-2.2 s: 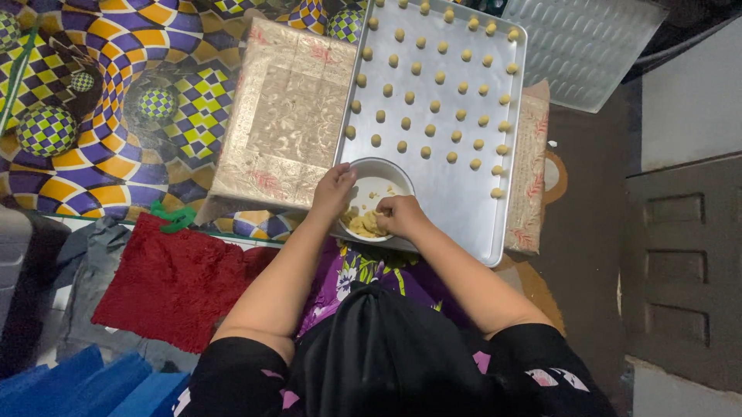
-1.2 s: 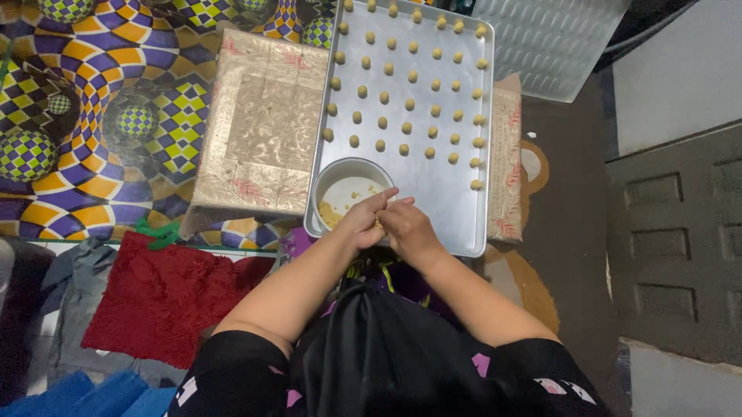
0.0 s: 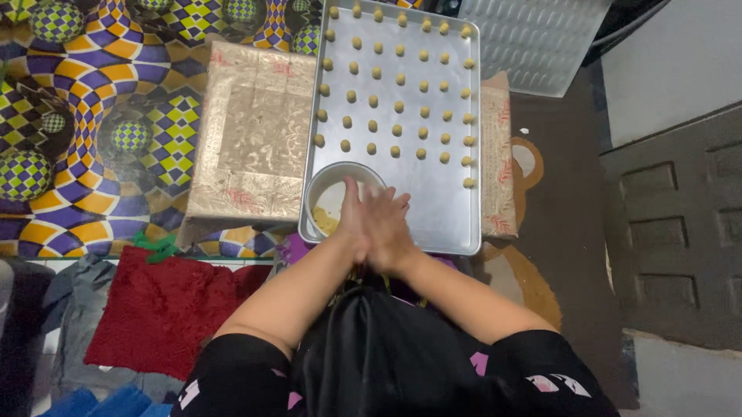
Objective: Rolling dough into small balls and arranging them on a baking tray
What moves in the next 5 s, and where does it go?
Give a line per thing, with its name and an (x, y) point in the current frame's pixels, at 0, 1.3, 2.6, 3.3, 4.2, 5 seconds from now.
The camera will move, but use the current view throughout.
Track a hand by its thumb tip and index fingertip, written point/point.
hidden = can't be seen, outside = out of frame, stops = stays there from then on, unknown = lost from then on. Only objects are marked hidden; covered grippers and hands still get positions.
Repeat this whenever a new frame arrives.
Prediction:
left hand: (342, 178)/(392, 192) (366, 183)/(412, 200) (356, 180)/(404, 190) (370, 186)/(396, 178) (351, 182)/(392, 188) (349, 182)/(397, 191)
right hand: (358, 254)/(367, 190) (379, 213)/(406, 165) (351, 260)/(369, 197) (365, 234)/(394, 180) (360, 258)/(381, 196) (363, 254)/(385, 194)

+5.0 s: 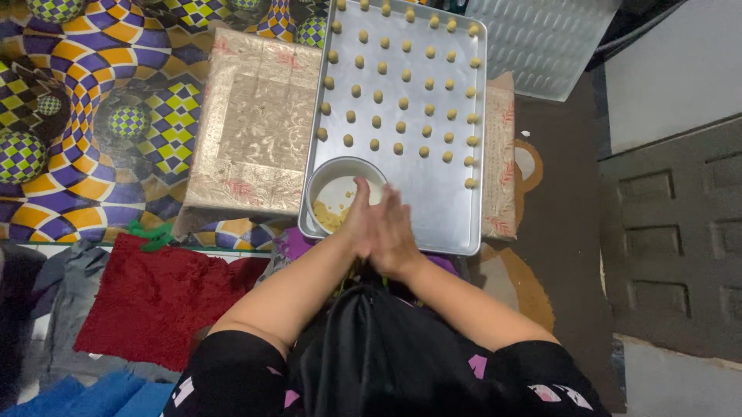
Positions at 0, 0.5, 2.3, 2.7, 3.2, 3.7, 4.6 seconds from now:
left hand: (349, 179)/(396, 189) (357, 176)/(406, 188) (349, 182)/(389, 193) (353, 185)/(391, 201) (351, 179)/(401, 196) (352, 176)/(402, 186) (364, 177)/(408, 192)
right hand: (361, 252)/(385, 192) (374, 224)/(402, 179) (355, 259)/(375, 200) (352, 262)/(371, 201) (367, 243)/(382, 193) (378, 219)/(400, 175) (369, 218)/(397, 171)

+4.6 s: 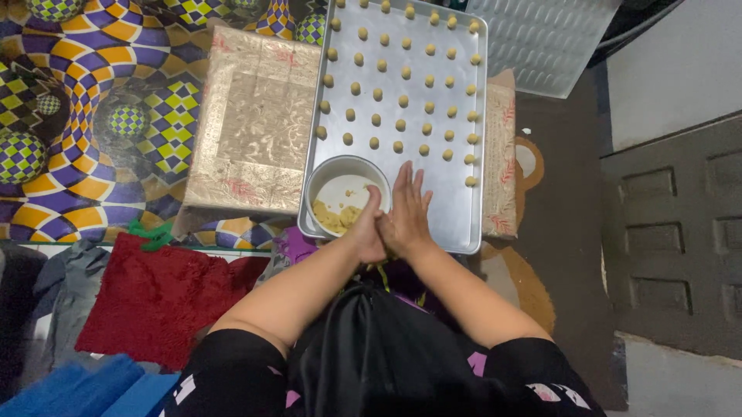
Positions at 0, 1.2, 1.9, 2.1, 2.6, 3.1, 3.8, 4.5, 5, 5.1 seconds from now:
left hand: (365, 177)/(409, 192) (349, 177)/(401, 186) (355, 182)/(392, 190) (357, 183)/(416, 200) (361, 180)/(418, 197) (365, 208)/(406, 208) (350, 179)/(406, 187) (348, 187)/(396, 191) (355, 180)/(399, 192) (352, 179)/(399, 187)
right hand: (370, 218)/(398, 171) (374, 221)/(398, 178) (349, 258)/(369, 193) (376, 221)/(400, 174) (377, 213)/(404, 170) (371, 222)/(395, 175) (375, 228)/(394, 181) (350, 255)/(367, 195) (356, 256)/(367, 200) (374, 231)/(389, 187)

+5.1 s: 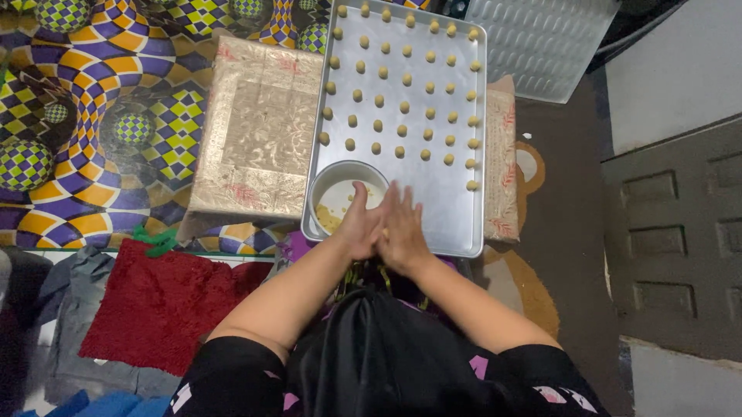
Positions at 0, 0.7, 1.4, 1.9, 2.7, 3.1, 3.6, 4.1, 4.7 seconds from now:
left hand: (351, 182)/(398, 190) (363, 191)/(386, 195) (356, 189)/(410, 206) (360, 188)/(409, 201) (355, 188)/(408, 203) (358, 189)/(412, 201) (366, 193)/(407, 204) (375, 218)/(391, 192) (354, 188)/(394, 198)
right hand: (373, 234)/(388, 190) (356, 254)/(372, 198) (376, 226)/(394, 182) (370, 228)/(389, 183) (378, 222)/(394, 177) (379, 217)/(400, 179) (368, 229)/(394, 179) (359, 244)/(379, 191) (356, 262)/(368, 205)

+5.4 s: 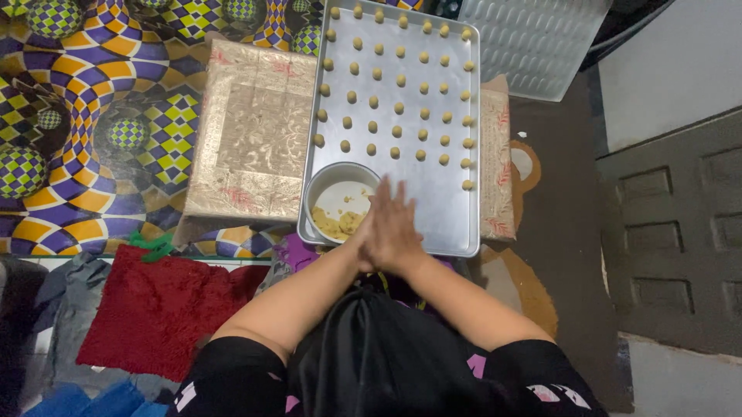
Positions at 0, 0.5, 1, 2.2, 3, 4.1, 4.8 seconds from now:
left hand: (366, 195)/(409, 214) (359, 195)/(399, 204) (346, 195)/(402, 206) (360, 195)/(410, 214) (356, 192)/(411, 209) (347, 190)/(401, 202) (357, 228)/(374, 202)
right hand: (365, 232)/(383, 184) (355, 258)/(369, 202) (350, 273)/(359, 214) (364, 239)/(382, 189) (372, 230)/(391, 187) (358, 249)/(378, 202) (355, 257)/(368, 204)

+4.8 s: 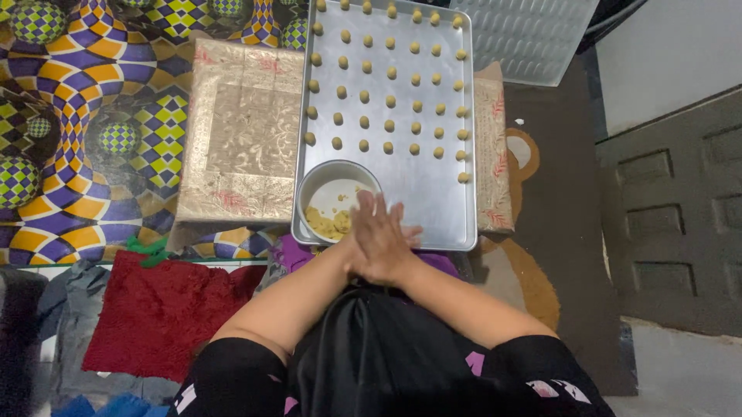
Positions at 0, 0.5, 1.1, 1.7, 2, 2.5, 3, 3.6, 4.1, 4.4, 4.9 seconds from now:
small yellow dough ball: hidden hidden (387, 233) (387, 231) (387, 230) hidden hidden (448, 177) stops
left hand: (353, 226)/(369, 199) (356, 200)/(392, 199) (349, 189)/(400, 205) (358, 190)/(394, 187) (348, 195)/(395, 210) (349, 183)/(406, 201) (340, 182)/(383, 193) (329, 179)/(350, 183) (321, 178)/(351, 177) (321, 186)/(311, 164) (338, 192)/(334, 174)
right hand: (352, 255)/(363, 201) (351, 270)/(357, 214) (367, 240)/(383, 187) (354, 254)/(362, 201) (371, 230)/(385, 184) (368, 231)/(384, 181) (382, 239)/(366, 226) (443, 183)/(448, 172) (435, 187)/(450, 166) (441, 186)/(447, 171) (364, 230)/(364, 211)

